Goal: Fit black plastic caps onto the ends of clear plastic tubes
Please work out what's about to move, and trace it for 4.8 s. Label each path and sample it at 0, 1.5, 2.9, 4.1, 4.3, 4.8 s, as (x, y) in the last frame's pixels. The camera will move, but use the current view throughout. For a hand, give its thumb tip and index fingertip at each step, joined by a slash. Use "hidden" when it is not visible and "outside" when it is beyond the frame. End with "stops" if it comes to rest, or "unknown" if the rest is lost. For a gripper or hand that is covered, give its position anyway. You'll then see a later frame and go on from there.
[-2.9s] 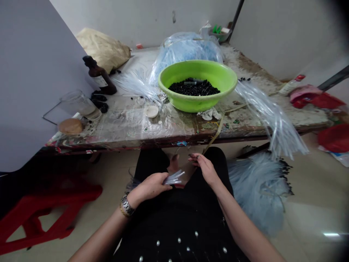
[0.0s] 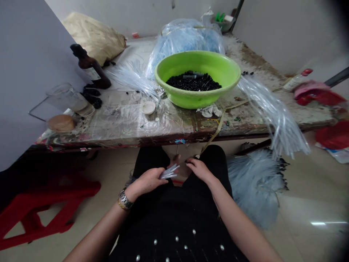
bundle of clear plastic tubes: (166, 174) (163, 150) (161, 154) (157, 150) (152, 147) (135, 144)
left hand: (168, 181)/(165, 180) (170, 156)/(170, 154) (169, 162)/(171, 161) (167, 153)/(167, 155) (160, 147)/(164, 147) (142, 141)/(145, 141)
right hand: (187, 164)/(184, 164) (156, 176)/(153, 171) (175, 136)/(171, 138) (167, 136)/(171, 140) (168, 134)/(167, 134) (169, 105)/(166, 106)

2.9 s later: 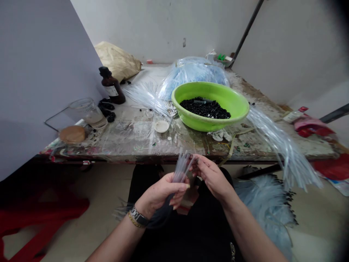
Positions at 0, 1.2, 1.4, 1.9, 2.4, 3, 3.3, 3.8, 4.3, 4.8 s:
bundle of clear plastic tubes: (178, 177) (174, 172) (168, 168) (150, 163) (154, 161) (156, 161) (156, 161) (156, 163) (154, 166) (154, 166)
handful of black plastic caps: hidden hidden hidden hidden hidden hidden (199, 106) (217, 92) (207, 103) (189, 125)
left hand: (189, 188)/(188, 186) (184, 176)/(183, 179) (177, 169)/(179, 169) (159, 161)/(159, 161) (163, 160)/(164, 161) (163, 161)/(164, 163) (164, 162)/(165, 163) (165, 165)/(165, 164) (162, 166)/(162, 165) (163, 167)/(163, 166)
right hand: (195, 160)/(188, 160) (186, 158)/(188, 163) (186, 156)/(184, 155) (192, 129)/(188, 130) (196, 115)/(191, 109) (188, 119)/(185, 116) (193, 105)/(192, 103) (216, 77)/(216, 84) (203, 88)/(206, 99) (183, 123)/(187, 130)

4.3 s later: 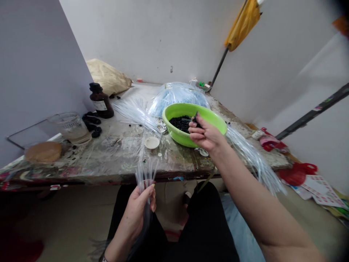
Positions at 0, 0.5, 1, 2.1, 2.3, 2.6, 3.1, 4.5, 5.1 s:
bundle of clear plastic tubes: (146, 186) (146, 186) (146, 187) (149, 187) (148, 185) (149, 183) (148, 181) (137, 175) (131, 175)
handful of black plastic caps: (196, 124) (180, 142) hidden (178, 151) stops
small black plastic cap: hidden hidden hidden hidden hidden hidden (181, 153) (161, 143) (157, 142)
left hand: (156, 185)/(154, 184) (156, 186)/(155, 185) (155, 188)/(155, 187) (157, 187)/(157, 187) (158, 184)/(157, 185) (160, 183)/(157, 186) (156, 180)/(157, 182) (146, 175)/(145, 184) (140, 173)/(140, 182)
right hand: (193, 113)/(196, 122) (175, 141)/(178, 147) (171, 145)/(171, 147) (188, 151)/(184, 150) (191, 153)/(188, 154) (186, 154)/(184, 154) (182, 153)/(182, 155) (162, 144)/(163, 145) (158, 142)/(157, 144)

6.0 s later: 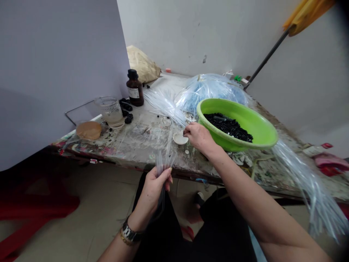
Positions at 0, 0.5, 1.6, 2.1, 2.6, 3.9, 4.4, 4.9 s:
bundle of clear plastic tubes: (162, 167) (165, 168) (162, 168) (164, 170) (168, 176) (172, 181) (174, 182) (176, 181)
small black plastic cap: (185, 134) (186, 137) (185, 133) (186, 138) (195, 164) (196, 174) (195, 176) (197, 174)
left hand: (171, 169)/(171, 176) (174, 171)/(173, 176) (171, 169)/(168, 178) (175, 171)/(172, 179) (183, 177)/(181, 177) (186, 183)/(185, 183) (189, 184)/(187, 185) (190, 182)/(190, 183)
right hand: (185, 134)/(184, 135) (187, 138)/(186, 139) (187, 133)/(186, 134) (187, 138)/(186, 141) (197, 166)/(199, 171) (201, 175)/(201, 181) (199, 179)/(201, 186) (201, 180)/(198, 178)

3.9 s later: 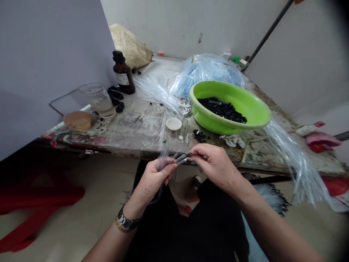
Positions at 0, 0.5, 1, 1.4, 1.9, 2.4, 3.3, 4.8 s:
bundle of clear plastic tubes: (163, 164) (165, 165) (167, 164) (168, 165) (169, 166) (173, 168) (171, 166) (161, 161)
small black plastic cap: (185, 156) (185, 158) (187, 156) (188, 158) (188, 162) (187, 161) (187, 160) (175, 155)
small black plastic cap: hidden hidden hidden hidden hidden hidden (205, 139) (180, 121)
left hand: (176, 165)/(177, 165) (179, 166)/(178, 168) (180, 164)/(181, 165) (182, 166)/(182, 168) (183, 168)/(183, 170) (186, 169)/(184, 174) (184, 166)/(181, 170) (172, 161)/(172, 166)
right hand: (191, 156)/(191, 162) (189, 161)/(191, 167) (191, 161)/(188, 160) (192, 161)/(190, 164) (190, 164)/(193, 171) (192, 157)/(192, 162) (208, 140)/(204, 140) (181, 122)/(179, 122)

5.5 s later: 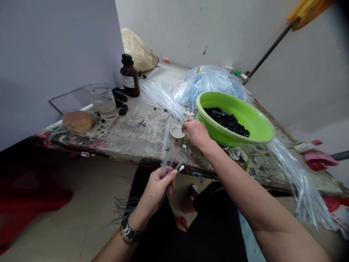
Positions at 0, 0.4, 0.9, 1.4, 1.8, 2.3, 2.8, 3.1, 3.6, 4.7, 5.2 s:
bundle of clear plastic tubes: (164, 171) (164, 171) (162, 171) (165, 174) (169, 177) (171, 179) (172, 179) (171, 179) (173, 180) (179, 183) (179, 182)
small black plastic cap: (179, 164) (179, 165) (177, 164) (183, 166) (188, 171) (190, 174) (191, 175) (191, 176) (193, 178) hidden hidden
small black plastic cap: (183, 130) (182, 130) (182, 130) (193, 158) (197, 164) (196, 167) (197, 170) (198, 171) (200, 174) (201, 177) (203, 178)
left hand: (177, 171)/(175, 176) (176, 171)/(175, 176) (176, 170)/(174, 175) (180, 173)/(177, 177) (185, 178)/(182, 181) (186, 180)/(183, 184) (186, 182)/(185, 186) (187, 182)/(184, 186) (189, 183)/(185, 188) (195, 187)/(193, 189) (194, 186)/(192, 189)
right hand: (184, 130)/(183, 131) (183, 130)/(182, 131) (184, 129)/(182, 131) (195, 158)/(195, 163) (199, 165)/(199, 172) (199, 168)/(199, 174) (199, 170)/(202, 175) (200, 172)/(203, 177) (202, 173)/(204, 179) (205, 177)/(208, 185) (208, 180)/(211, 188)

